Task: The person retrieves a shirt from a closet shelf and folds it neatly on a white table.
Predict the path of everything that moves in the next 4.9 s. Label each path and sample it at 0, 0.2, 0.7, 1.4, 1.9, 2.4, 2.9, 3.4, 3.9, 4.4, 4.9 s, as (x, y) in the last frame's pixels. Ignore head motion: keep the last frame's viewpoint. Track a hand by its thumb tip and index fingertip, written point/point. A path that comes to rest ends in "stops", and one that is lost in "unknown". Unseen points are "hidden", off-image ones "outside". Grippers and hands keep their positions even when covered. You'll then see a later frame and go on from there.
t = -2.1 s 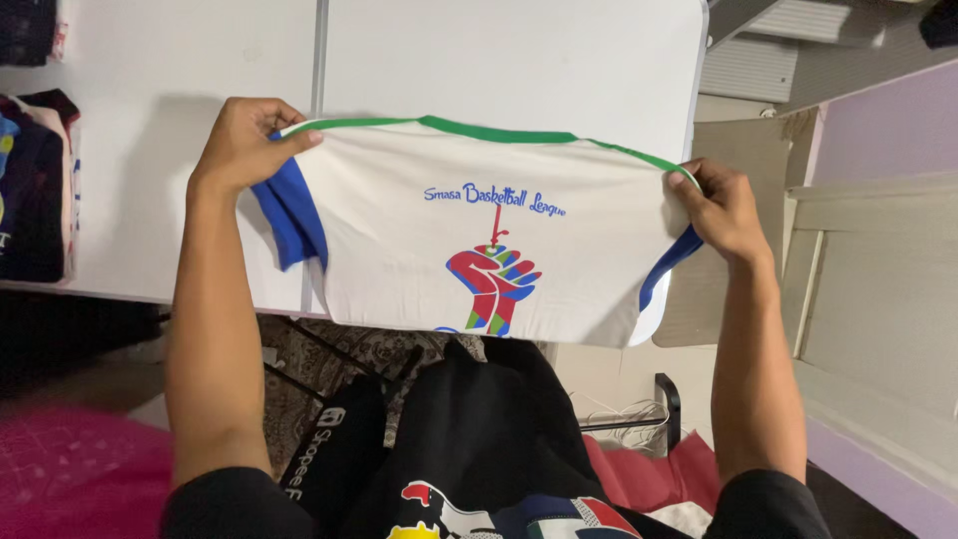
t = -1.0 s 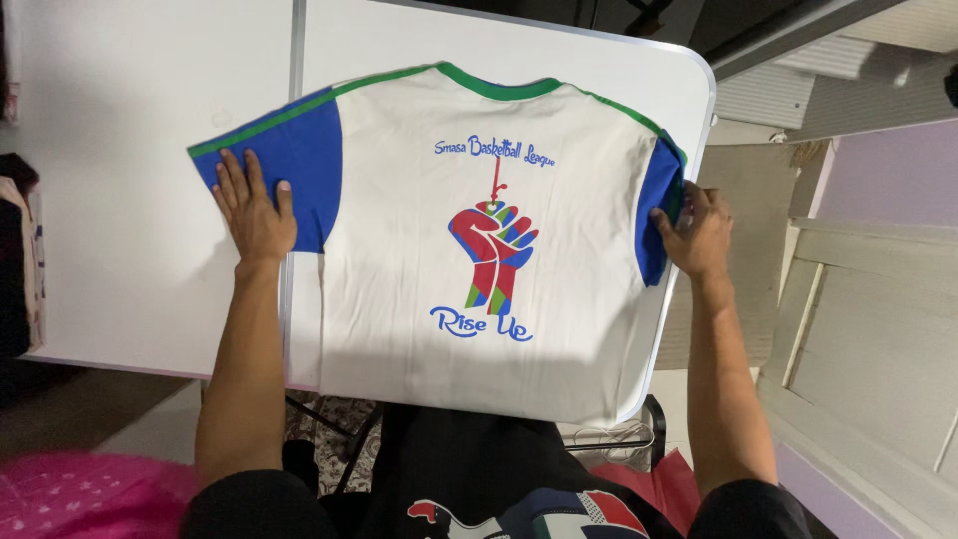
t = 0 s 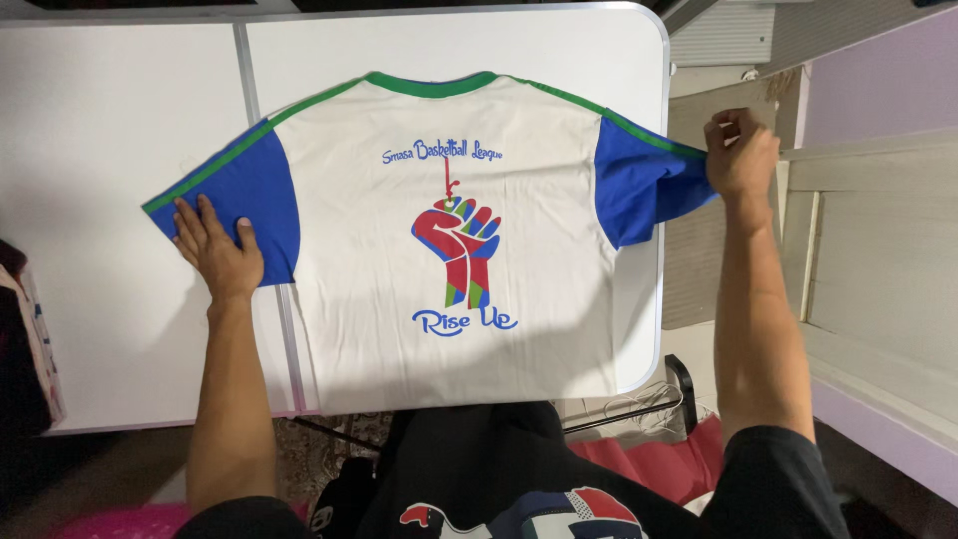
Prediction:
white T-shirt with blue sleeves and green trim: (464, 275) (463, 276) (466, 281) (459, 277) (461, 284) (462, 284) (465, 283) (464, 284) (475, 292) (440, 313) (427, 300)
left hand: (245, 223)/(199, 199) (248, 221)/(201, 198) (250, 221)/(204, 197) (330, 187)/(290, 147) (391, 241)/(365, 202) (345, 352)/(306, 330) (376, 410)/(338, 392) (441, 414)/(402, 395) (373, 345)/(348, 311) (322, 265)/(326, 239) (270, 244)/(226, 217)
right hand: (713, 124)/(717, 121) (686, 151)/(705, 136) (719, 161)/(744, 140) (547, 158)/(576, 114) (477, 244)/(488, 199) (527, 313)/(541, 277) (549, 332)/(554, 304) (426, 242)/(408, 201) (513, 240)/(524, 203) (509, 335)/(533, 319) (496, 212)/(510, 168)

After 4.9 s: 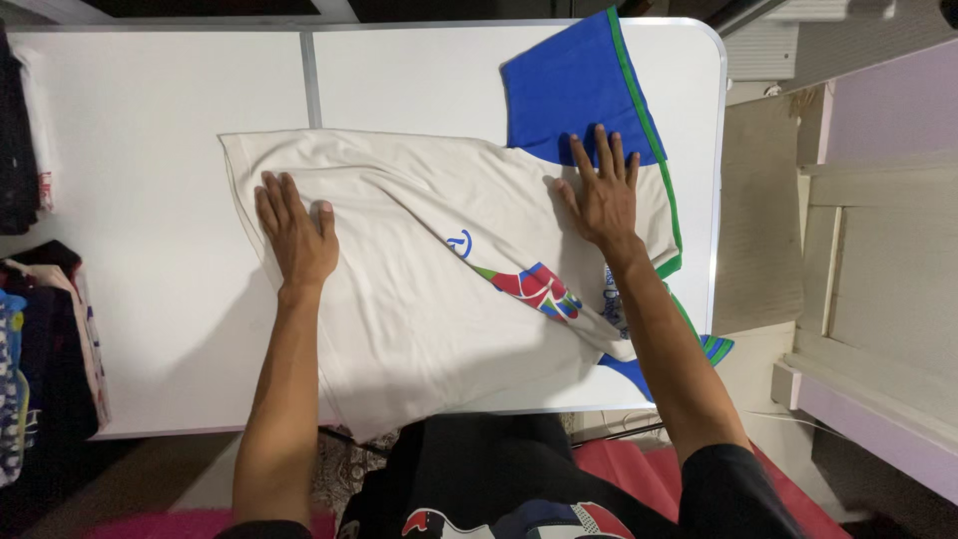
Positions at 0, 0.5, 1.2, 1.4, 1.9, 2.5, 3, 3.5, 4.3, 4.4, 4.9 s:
white T-shirt with blue sleeves and green trim: (479, 274) (477, 208) (469, 195) (468, 200) (463, 217) (464, 227) (462, 233) (462, 231) (454, 178) (453, 172) (464, 166)
left hand: (326, 207)/(284, 176) (311, 125)/(272, 85) (320, 241)/(276, 212) (340, 324)/(290, 300) (305, 348)/(243, 336) (269, 370)/(246, 363) (276, 391)/(266, 369) (245, 378)/(241, 371) (223, 210)/(219, 204) (222, 194)/(216, 189) (334, 260)/(302, 221)
right hand: (558, 182)/(576, 137) (559, 72)/(586, 27) (572, 159)/(594, 121) (619, 269)/(652, 244) (599, 390)/(646, 372) (579, 447)/(617, 416) (586, 460)/(627, 412) (636, 428)/(646, 410) (680, 151)/(683, 141) (668, 132)/(673, 120) (539, 252)/(562, 208)

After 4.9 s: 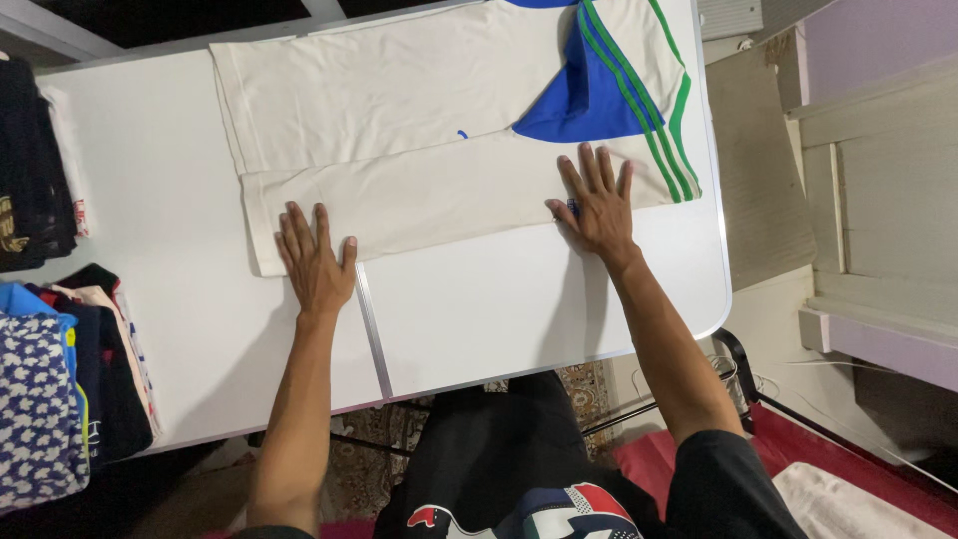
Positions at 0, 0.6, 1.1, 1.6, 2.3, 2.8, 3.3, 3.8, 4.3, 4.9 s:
white T-shirt with blue sleeves and green trim: (464, 135) (459, 229) (463, 236) (463, 236) (464, 228) (464, 229) (473, 231) (475, 235) (464, 233) (464, 233)
left hand: (354, 240)/(319, 206) (350, 340)/(306, 311) (474, 323)/(455, 289) (334, 343)/(298, 320) (593, 228)/(563, 198) (582, 215)/(569, 204) (568, 267)/(567, 264) (582, 306)/(571, 308) (585, 282)/(579, 244) (403, 301)/(375, 268)
right hand: (549, 201)/(564, 156) (578, 292)/(596, 251) (506, 321)/(511, 282) (657, 304)/(665, 272) (605, 117)/(611, 84) (602, 117)/(592, 109) (684, 243)/(675, 235) (690, 296)/(681, 280) (594, 272)/(592, 231) (581, 275)/(582, 234)

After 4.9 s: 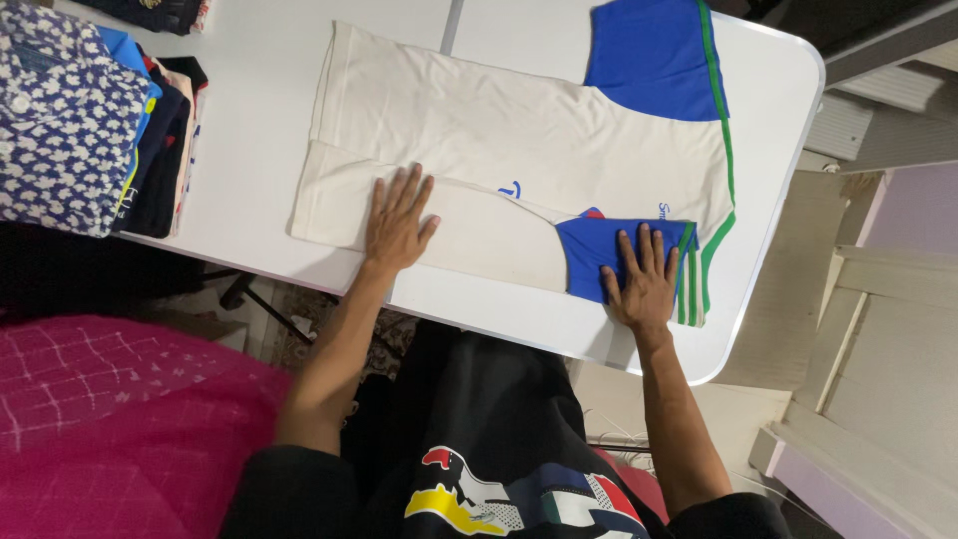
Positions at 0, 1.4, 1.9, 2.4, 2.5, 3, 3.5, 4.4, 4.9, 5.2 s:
white T-shirt with blue sleeves and green trim: (516, 187) (517, 200) (534, 228) (528, 229) (526, 233) (525, 225) (511, 260) (521, 274) stops
left hand: (437, 218)/(427, 177) (370, 223)/(352, 186) (379, 201)/(372, 173) (378, 99)/(385, 76) (375, 102)/(381, 82) (360, 101)/(361, 87) (319, 188)/(325, 175) (368, 276)/(360, 245) (586, 288)/(589, 244) (494, 256)/(481, 213)
right hand: (605, 267)/(624, 232) (604, 281)/(627, 249) (664, 250)/(684, 225) (686, 76)/(754, 6) (682, 87)/(745, 24) (763, 124)/(775, 111) (747, 302)/(760, 294) (661, 383)/(679, 373) (645, 283)/(676, 249) (640, 283)/(669, 248)

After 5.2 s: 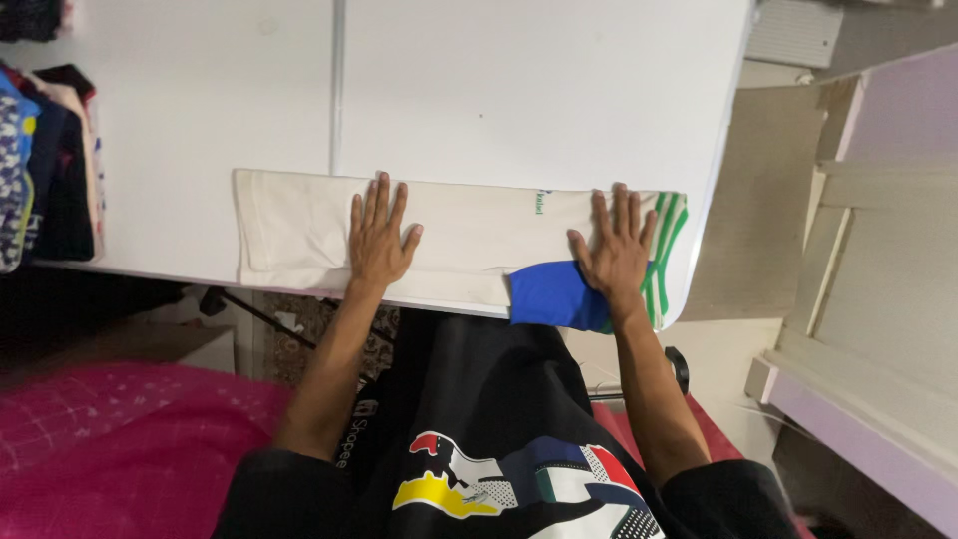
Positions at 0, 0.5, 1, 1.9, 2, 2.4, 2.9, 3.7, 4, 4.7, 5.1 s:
white T-shirt with blue sleeves and green trim: (461, 244) (461, 244) (461, 244) (467, 245) (473, 243) (475, 246) (476, 242) (461, 242) (461, 242) (458, 151) (453, 150)
left hand: (421, 225)/(400, 182) (268, 202)/(234, 164) (384, 256)/(377, 227) (537, 344)/(532, 303) (540, 352)/(541, 316) (545, 276)/(536, 281) (554, 223)/(543, 220) (488, 229)/(481, 192) (358, 216)/(332, 181) (296, 248)/(272, 245) (287, 251)/(277, 249)
right hand: (570, 232)/(597, 191) (559, 227)/(588, 190) (598, 329)/(623, 331) (614, 356)/(628, 343) (625, 350)/(630, 335) (645, 304)/(647, 275) (647, 232)/(647, 246) (554, 236)/(582, 200) (555, 230)/(583, 193) (533, 96)/(553, 39) (317, 267)/(316, 185)

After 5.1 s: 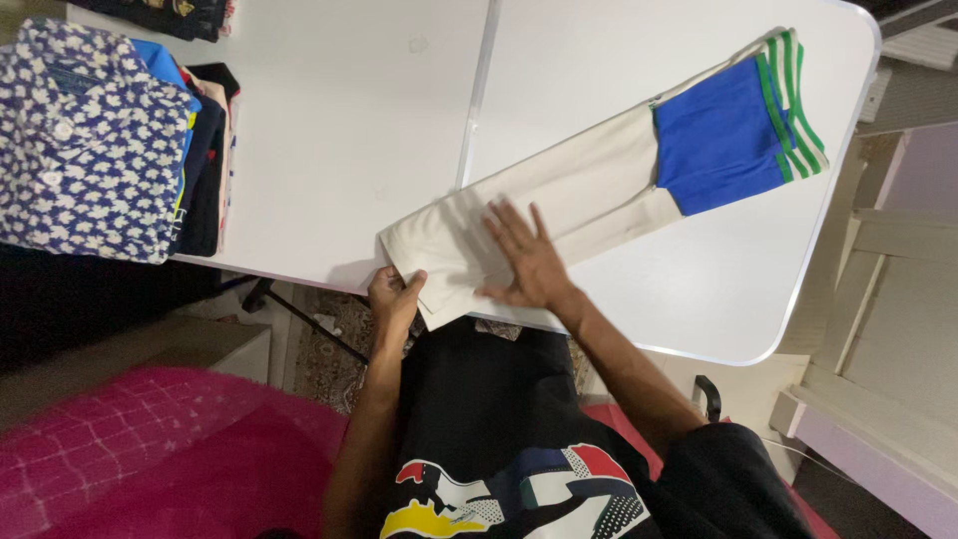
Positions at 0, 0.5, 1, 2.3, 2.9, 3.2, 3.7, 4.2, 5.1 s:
white T-shirt with blue sleeves and green trim: (606, 187) (599, 189) (612, 179) (671, 155) (632, 203) (636, 211) stops
left hand: (422, 270)/(410, 267) (392, 271)/(387, 263) (435, 208)/(436, 187) (538, 164)/(542, 144) (517, 283)/(512, 272) (566, 233)/(566, 204) (565, 211)/(558, 203) (572, 281)/(591, 251) (526, 335)/(545, 298)
right hand: (474, 292)/(485, 213) (437, 299)/(426, 265) (486, 271)/(483, 248) (570, 218)/(598, 192) (581, 294)/(589, 277) (630, 275)/(666, 265) (646, 266)/(670, 257) (581, 279)/(613, 256) (591, 354)/(596, 337)

